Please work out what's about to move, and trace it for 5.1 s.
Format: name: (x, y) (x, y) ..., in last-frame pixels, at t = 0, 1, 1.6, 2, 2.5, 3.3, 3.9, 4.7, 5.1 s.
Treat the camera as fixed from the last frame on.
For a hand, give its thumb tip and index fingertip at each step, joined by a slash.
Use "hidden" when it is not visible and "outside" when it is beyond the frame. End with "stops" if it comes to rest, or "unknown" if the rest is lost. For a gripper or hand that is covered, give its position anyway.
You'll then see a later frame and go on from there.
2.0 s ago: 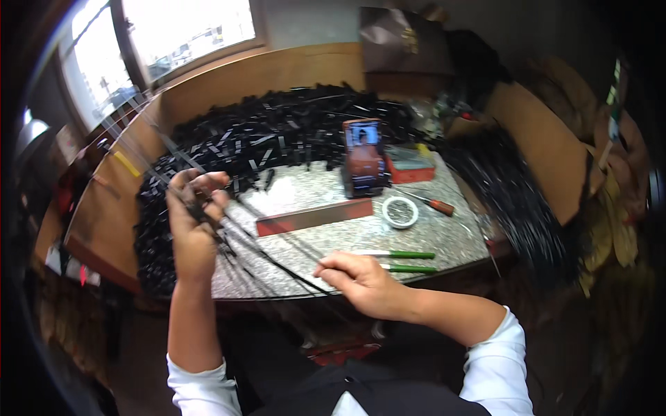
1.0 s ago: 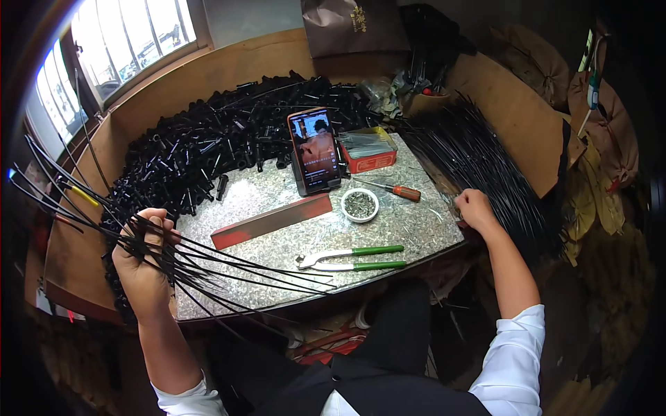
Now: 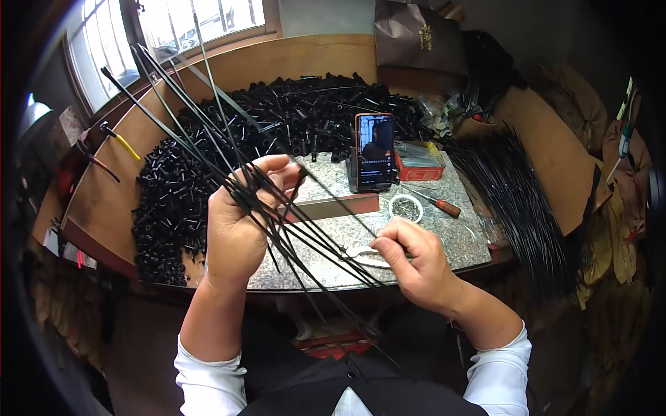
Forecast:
bundle of black umbrella ribs: (255, 203) (276, 178) (282, 168) (299, 253) (323, 288) (323, 279) (320, 274) (315, 277) (316, 277)
left hand: (275, 176)/(286, 157) (279, 159)/(278, 153) (285, 152)/(286, 145) (306, 247)/(313, 227) (329, 321)/(334, 274) (326, 297)/(331, 255) (321, 290)/(328, 252) (329, 301)/(319, 256) (331, 300)/(322, 255)
right hand: (380, 242)/(380, 246) (299, 275)/(296, 245) (342, 279)/(326, 255) (339, 314)/(338, 316) (338, 315)/(334, 311) (346, 319)/(346, 308) (365, 290)/(369, 279) (430, 162)/(431, 158) (431, 163)/(432, 159)

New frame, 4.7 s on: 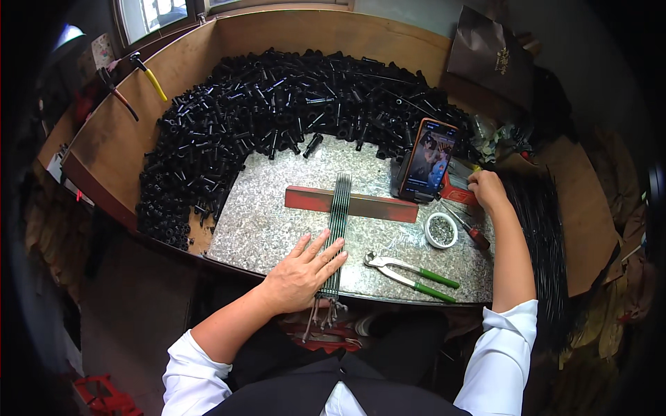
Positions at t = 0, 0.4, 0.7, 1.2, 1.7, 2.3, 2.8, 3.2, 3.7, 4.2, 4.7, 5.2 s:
thin silver wire: hidden hidden hidden (362, 192) (356, 188) (355, 186) (360, 190) (359, 191) (359, 189) (354, 184) (351, 183) (344, 179)
left hand: (340, 303)/(342, 254) (342, 303)/(345, 254) (331, 290)/(348, 255) (325, 278)/(347, 251) (324, 277)/(345, 251) (324, 281)/(346, 251) (323, 286)/(344, 250) (324, 292)/(341, 248) (328, 295)/(342, 249) (330, 297)/(342, 247) (327, 297)/(339, 245) (332, 298)/(342, 247)
right hand: (472, 185)/(473, 181) (472, 186)/(474, 183) (486, 185)/(486, 184) (390, 202)/(374, 188) (378, 194)/(365, 182) (376, 192)/(367, 182) (381, 191)/(378, 187) (381, 191)/(376, 187) (380, 193)/(376, 190) (371, 189)/(369, 187) (371, 187)/(363, 181) (363, 188)/(357, 182)

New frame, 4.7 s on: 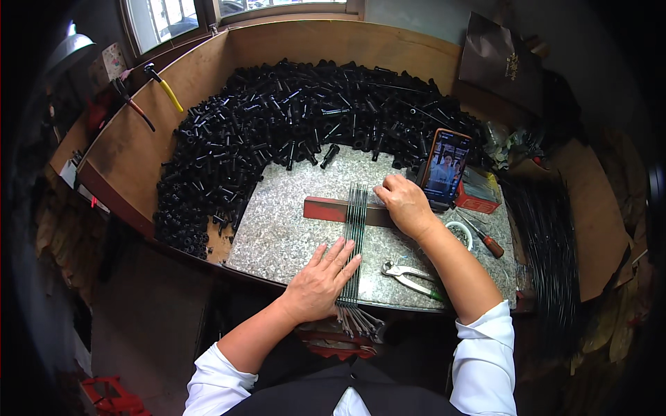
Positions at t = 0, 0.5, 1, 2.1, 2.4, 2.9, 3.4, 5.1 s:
thin silver wire: hidden hidden hidden (401, 202) (376, 194) (375, 193) (376, 193) (366, 192)
left hand: (345, 306)/(358, 255) (350, 306)/(360, 257) (341, 296)/(363, 262) (340, 297)/(360, 259) (342, 293)/(360, 260) (340, 290)/(360, 259) stops
right hand: (388, 197)/(380, 191) (380, 198)/(374, 192) (484, 166)/(483, 161) (428, 212)/(419, 200) (395, 202)/(385, 189) (393, 200)/(391, 194) (396, 200)/(390, 191) (385, 197)/(379, 189)

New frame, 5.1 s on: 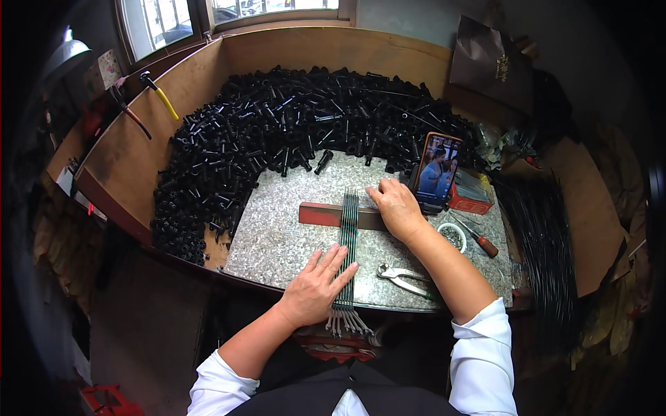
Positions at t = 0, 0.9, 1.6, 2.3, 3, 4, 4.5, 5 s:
bundle of black umbrella ribs: (344, 288) (344, 288) (345, 287) (345, 284) (350, 301) (345, 302) stops
left hand: (335, 292)/(355, 263) (337, 295)/(355, 263) (339, 294)/(356, 264) (351, 305)/(356, 265) (374, 308)/(384, 288) (372, 307)/(380, 296) (374, 309)/(382, 298) unknown
right hand: (379, 201)/(373, 193) (375, 201)/(366, 190) (484, 175)/(483, 169) (491, 193)/(489, 188) (433, 308)/(414, 297) (438, 308)/(415, 296) (438, 308)/(415, 296) (437, 313)/(416, 298)

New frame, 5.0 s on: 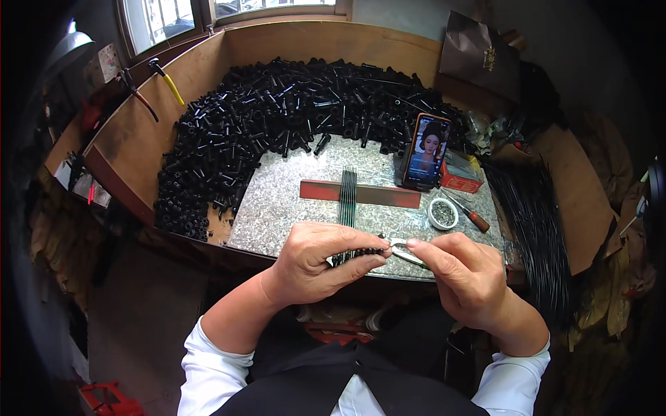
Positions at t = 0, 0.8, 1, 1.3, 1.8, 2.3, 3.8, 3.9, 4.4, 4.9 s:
bundle of black umbrella ribs: (347, 255) (346, 259) (344, 260) (344, 254) (346, 249) (346, 246) (383, 205) (368, 192) (337, 257) (456, 236)
thin silver wire: hidden hidden hidden hidden hidden hidden hidden (367, 285) (415, 295) (400, 291)
thin silver wire: hidden hidden hidden hidden hidden hidden hidden (370, 289) (407, 296) (395, 293)
thin silver wire: (399, 245) (389, 251) (381, 253) (363, 252) (381, 246) (376, 241) hidden hidden hidden hidden
right hand: (434, 264)/(414, 241) (424, 272)/(405, 246) (414, 270)/(392, 248) (408, 261)/(388, 242) (423, 259)/(398, 237) (417, 257)/(393, 233) outside unknown

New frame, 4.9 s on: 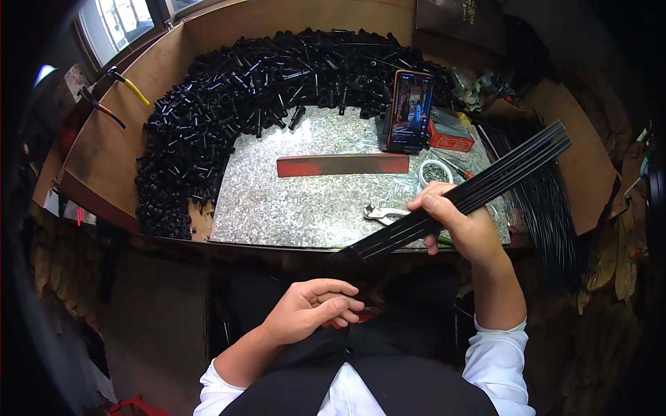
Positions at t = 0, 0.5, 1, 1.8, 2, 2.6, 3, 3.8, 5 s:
bundle of black umbrella ribs: (453, 203) (350, 271) (353, 276) (350, 306) (353, 317) (350, 351) (366, 331) (335, 305) (345, 301)
thin silver wire: (396, 267) (376, 264) (379, 275) hidden hidden hidden (319, 266) hidden hidden
thin silver wire: (391, 271) (376, 270) (378, 280) hidden hidden hidden (321, 271) hidden hidden
left hand: (341, 294)/(353, 287) (303, 242)/(304, 218) (370, 239)/(391, 225) (366, 288)/(384, 275) (372, 304)/(392, 291) (374, 355)/(400, 345) (375, 413)/(381, 294) (321, 248)/(325, 239) (236, 192)/(227, 176)
right hand: (423, 199)/(409, 210) (329, 291)/(341, 287) (333, 302)/(343, 301) (331, 326)/(333, 311) (332, 331)/(342, 322) (352, 347)/(337, 322) (334, 294)/(336, 292) (336, 280)/(334, 281) (342, 272)/(339, 280)

